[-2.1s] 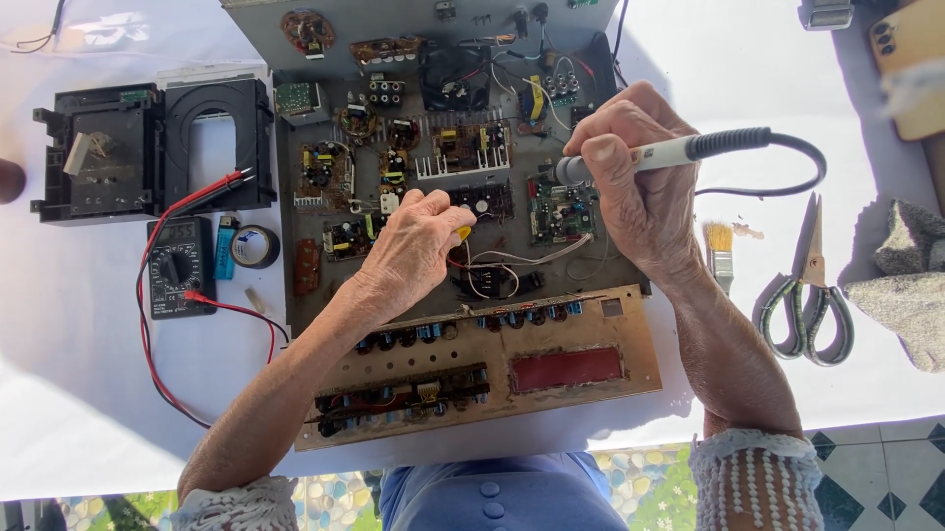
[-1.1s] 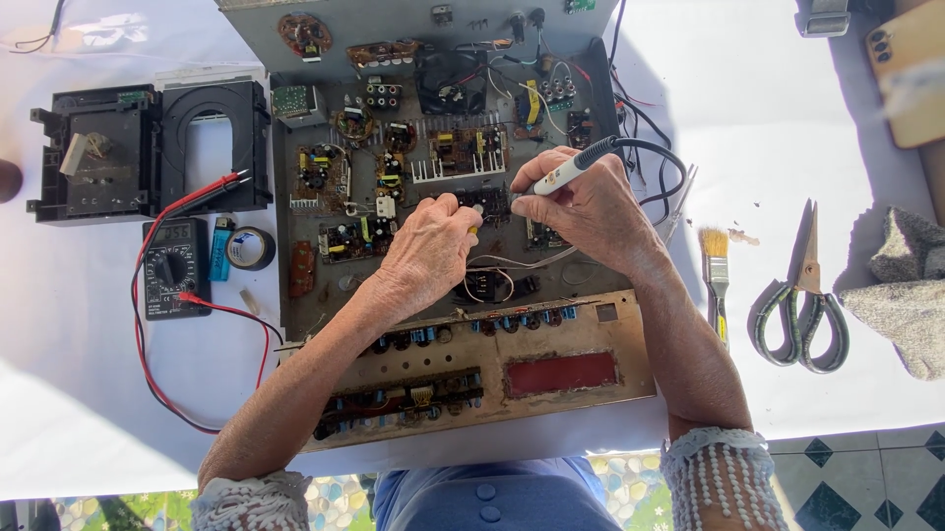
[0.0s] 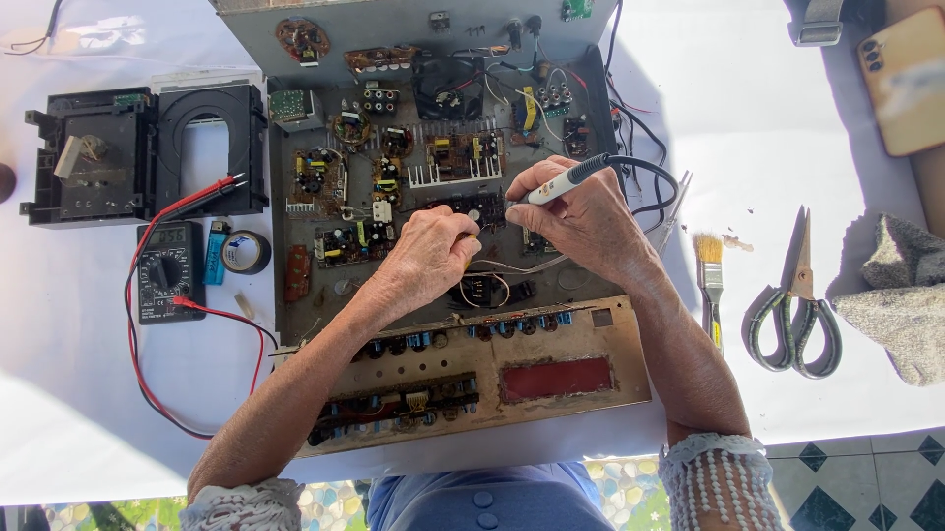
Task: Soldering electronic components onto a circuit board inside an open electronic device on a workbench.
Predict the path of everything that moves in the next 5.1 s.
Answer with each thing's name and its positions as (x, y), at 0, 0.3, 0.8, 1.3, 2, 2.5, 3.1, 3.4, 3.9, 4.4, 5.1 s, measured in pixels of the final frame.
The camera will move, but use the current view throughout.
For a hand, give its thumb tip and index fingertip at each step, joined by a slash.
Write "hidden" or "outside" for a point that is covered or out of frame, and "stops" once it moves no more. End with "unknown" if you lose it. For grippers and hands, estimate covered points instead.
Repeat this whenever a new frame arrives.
white soldering iron: (552, 187) (551, 178) (559, 192) (596, 236) (591, 259) (598, 265) (593, 280) stops
yellow solder spool: (469, 258) (468, 264) (472, 264) hidden hidden hidden (480, 245) (487, 226) (495, 216) (492, 214) (482, 217)
left hand: (473, 240)/(477, 229) (474, 241)/(481, 232) (480, 241)/(484, 236) (483, 244)/(485, 238) (480, 241)/(484, 237) (482, 243)/(486, 239) (480, 223)/(487, 215) (487, 212)/(493, 201) (490, 203)/(500, 194) (483, 209)/(497, 202) (483, 213)/(493, 208)
right hand: (511, 209)/(514, 202) (511, 202)/(513, 196) (517, 211)/(520, 201) (538, 240)/(540, 226) (543, 260)/(539, 249) (553, 264)/(549, 256) (555, 275)/(548, 271) stops

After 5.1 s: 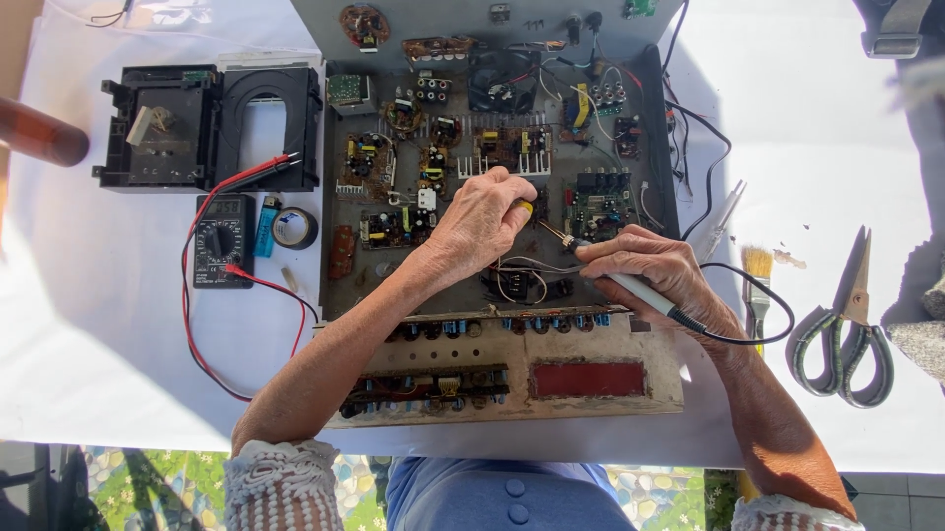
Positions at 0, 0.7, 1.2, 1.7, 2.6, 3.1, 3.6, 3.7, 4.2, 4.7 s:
white soldering iron: (635, 286) (629, 287) (636, 288) (637, 288) (637, 288) (684, 265) (708, 274) (705, 276) (689, 281) (678, 283)
yellow solder spool: (523, 211) (530, 208) (521, 211) (519, 205) (527, 203) (525, 204) (577, 213) stops
left hand: (524, 207)/(535, 203) (528, 197)/(542, 199) (521, 198)/(537, 191) (521, 192)/(536, 190) (526, 189)/(545, 187) (524, 194)/(545, 190) (577, 206)/(593, 204) (579, 204)/(594, 203) (579, 201)/(591, 194) (583, 201)/(593, 191)
right hand: (590, 278)/(583, 272) (589, 283)/(579, 276) (591, 277)/(583, 274) (593, 279)/(583, 274) (594, 280)/(586, 273) (625, 259)/(626, 242) (649, 254)/(657, 242) (644, 256)/(653, 243) (638, 259)/(642, 253) (625, 263)/(627, 256)

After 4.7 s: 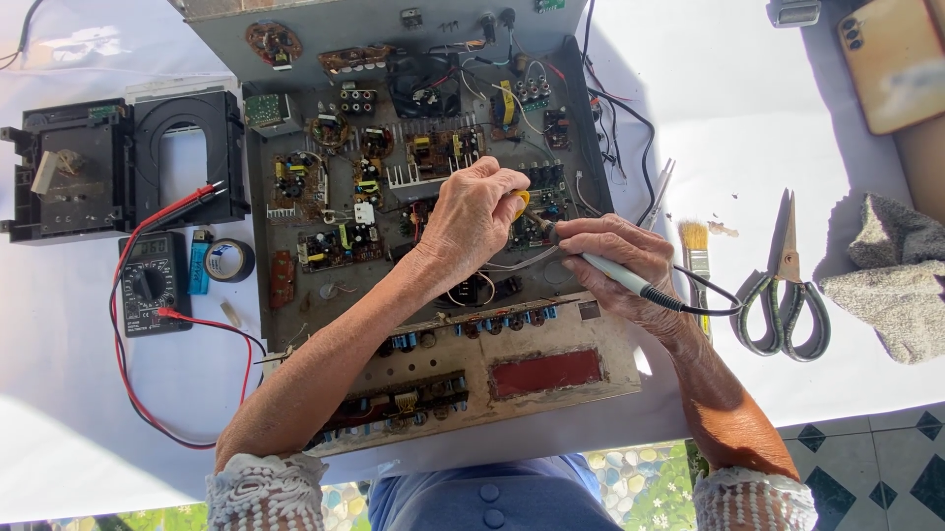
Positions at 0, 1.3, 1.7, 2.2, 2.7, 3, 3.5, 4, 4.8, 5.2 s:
white soldering iron: (610, 268) (607, 253) (606, 254) (602, 256) (603, 249) (593, 246) (521, 247) (508, 243) (508, 237) (496, 231)
yellow solder spool: (518, 204) (515, 195) (517, 195) (516, 195) (511, 200) (470, 202) (405, 224) (418, 206) (410, 204) (410, 203)
left hand: (519, 197)/(527, 185) (518, 187)/(528, 173) (518, 189)/(528, 172) (518, 190)/(529, 170) (512, 196)/(525, 179) (468, 197)/(483, 180) (406, 215)/(415, 198) (418, 198)/(424, 178) (412, 199)/(417, 182) (411, 198)/(418, 182)
right hand: (558, 255)/(559, 247) (559, 248)/(558, 238) (560, 250)/(556, 239) (554, 251)/(551, 243) (555, 247)/(552, 236) (540, 246)/(537, 233) (470, 248)/(469, 241) (462, 246)/(461, 236) (461, 241)/(460, 232) (451, 234)/(451, 225)

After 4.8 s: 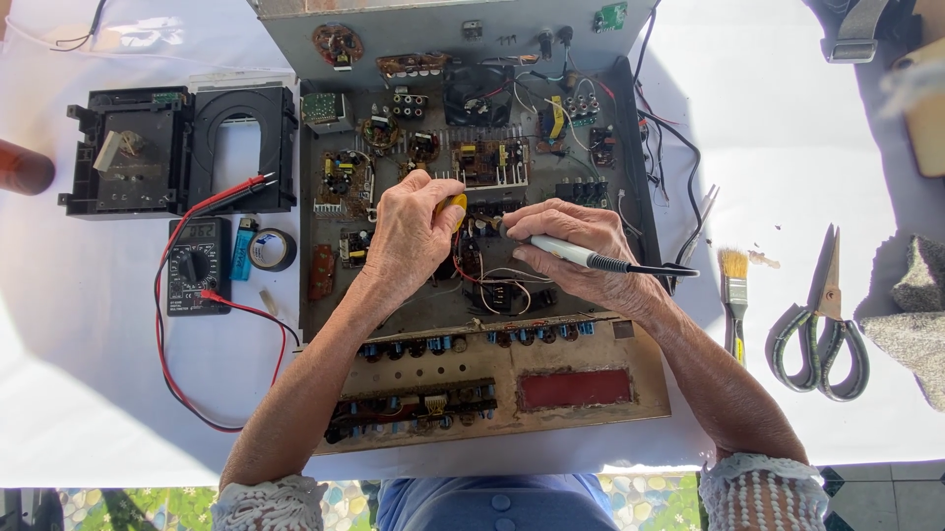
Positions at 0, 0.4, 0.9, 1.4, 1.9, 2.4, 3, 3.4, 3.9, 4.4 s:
white soldering iron: (558, 248) (548, 241) (542, 227) (541, 227) (566, 229) (589, 266) (579, 294) (555, 301) (550, 308) (527, 303)
yellow solder spool: (455, 208) (455, 207) (459, 209) (464, 206) (458, 226) (458, 233) (435, 243) (396, 243) (397, 243) (409, 240)
left hand: (458, 204)/(464, 188) (456, 202)/(465, 188) (459, 203)/(470, 187) (458, 198)/(474, 181) (448, 215)/(471, 203) (452, 221)/(473, 215) (424, 233)/(446, 225) (383, 235)/(400, 223) (387, 236)/(405, 222) (397, 234)/(416, 218)
right hand: (510, 248)/(511, 239) (502, 241)/(503, 232) (499, 230)/(498, 227) (490, 211)/(489, 223) (509, 212)/(512, 225) (533, 247)/(535, 252) (526, 279)/(528, 276) (505, 289)/(505, 285) (502, 294)/(502, 290) (497, 296)/(487, 286)

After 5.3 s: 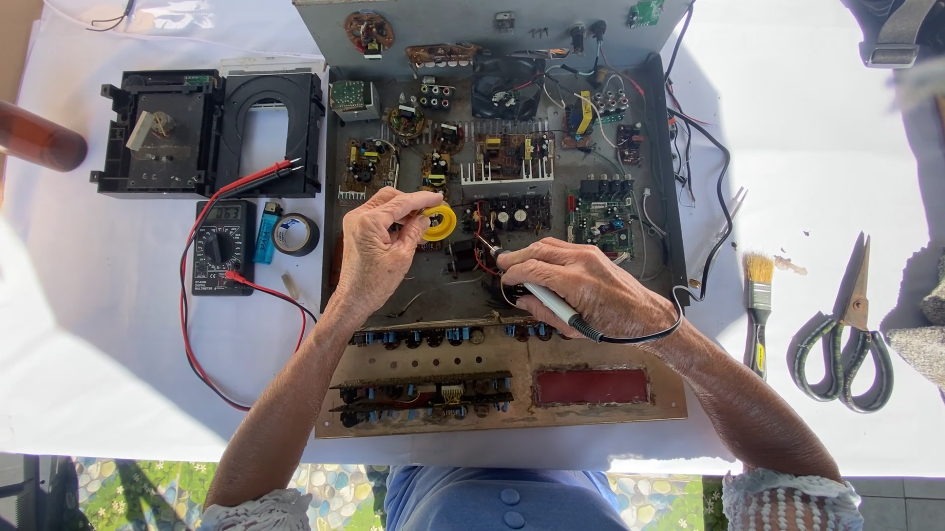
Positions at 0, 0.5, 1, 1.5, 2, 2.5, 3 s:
left hand: (423, 215)/(437, 195) (432, 223)/(445, 204) (439, 222)/(455, 203) (442, 220)/(451, 200) (439, 217)/(447, 197) stops

